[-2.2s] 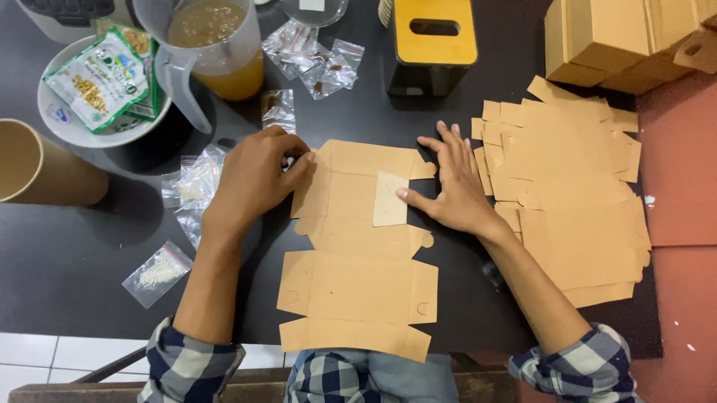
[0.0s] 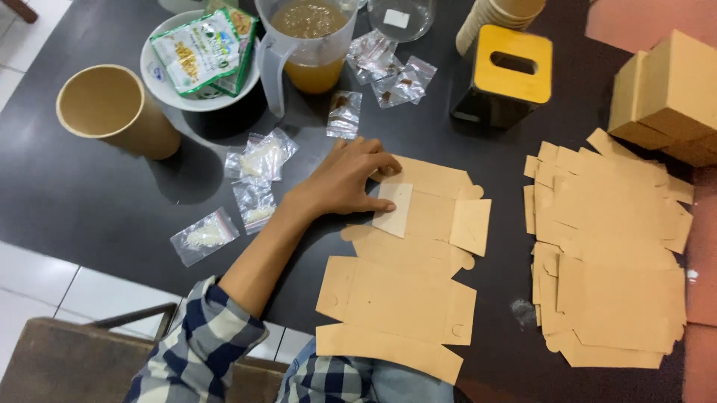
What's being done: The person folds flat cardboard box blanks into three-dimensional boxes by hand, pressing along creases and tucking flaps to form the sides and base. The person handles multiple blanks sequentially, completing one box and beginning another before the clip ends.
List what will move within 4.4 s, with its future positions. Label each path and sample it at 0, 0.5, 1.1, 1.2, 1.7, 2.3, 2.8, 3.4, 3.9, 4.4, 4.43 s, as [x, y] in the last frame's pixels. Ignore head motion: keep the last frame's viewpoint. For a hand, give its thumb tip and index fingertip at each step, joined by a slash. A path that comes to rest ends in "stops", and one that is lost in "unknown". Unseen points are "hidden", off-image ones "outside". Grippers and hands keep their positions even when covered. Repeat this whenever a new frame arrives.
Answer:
left hand: [390, 210]/[396, 169] [386, 235]/[399, 165] [390, 187]/[397, 159] [389, 190]/[398, 160] [381, 225]/[402, 150] [385, 202]/[400, 152] [381, 223]/[399, 157] [379, 230]/[402, 156] [387, 196]/[401, 156] [384, 206]/[397, 163] [384, 208]/[397, 162]

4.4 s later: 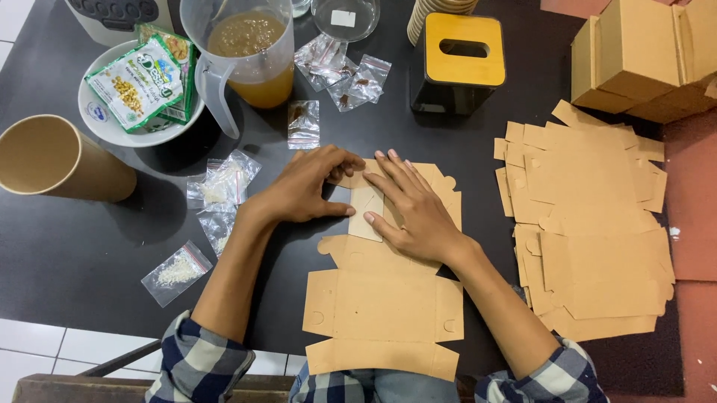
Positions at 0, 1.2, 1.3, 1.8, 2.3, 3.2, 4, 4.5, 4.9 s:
flat brown cardboard box blank: [384, 268] [383, 266] [384, 269] [387, 270] [369, 267] [346, 218] [351, 209] [339, 208] [340, 209]
left hand: [353, 216]/[359, 168] [355, 188]/[358, 166] [356, 189]/[358, 168] [370, 251]/[362, 196] [347, 210]/[344, 210] [382, 286]/[391, 273] [432, 270]/[438, 166] [414, 251]/[417, 175] [409, 251]/[406, 169]
right hand: [365, 218]/[364, 179] [367, 216]/[365, 179] [373, 209]/[370, 176] [402, 187]/[391, 166] [391, 226]/[386, 236] [435, 161]/[415, 168] [438, 182]/[421, 200] [418, 228]/[428, 150] [412, 245]/[429, 148]

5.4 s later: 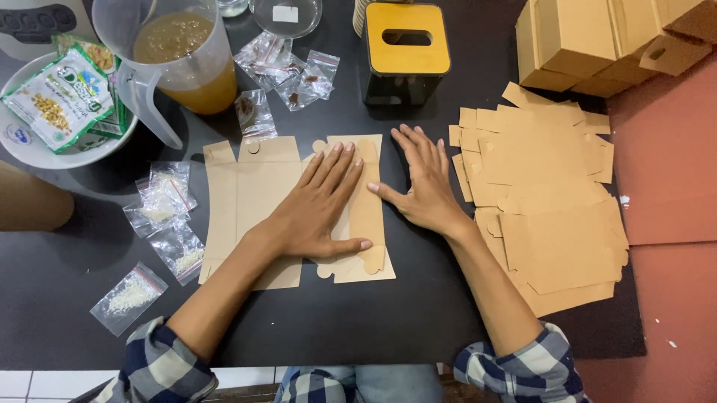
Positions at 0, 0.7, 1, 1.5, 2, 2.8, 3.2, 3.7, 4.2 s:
right hand: [369, 189]/[390, 132] [373, 223]/[384, 140] [375, 234]/[384, 138] [370, 168]/[390, 134] [372, 217]/[386, 136] [369, 199]/[388, 135] [371, 168]/[387, 137] [373, 220]/[386, 138] [375, 240]/[385, 139]

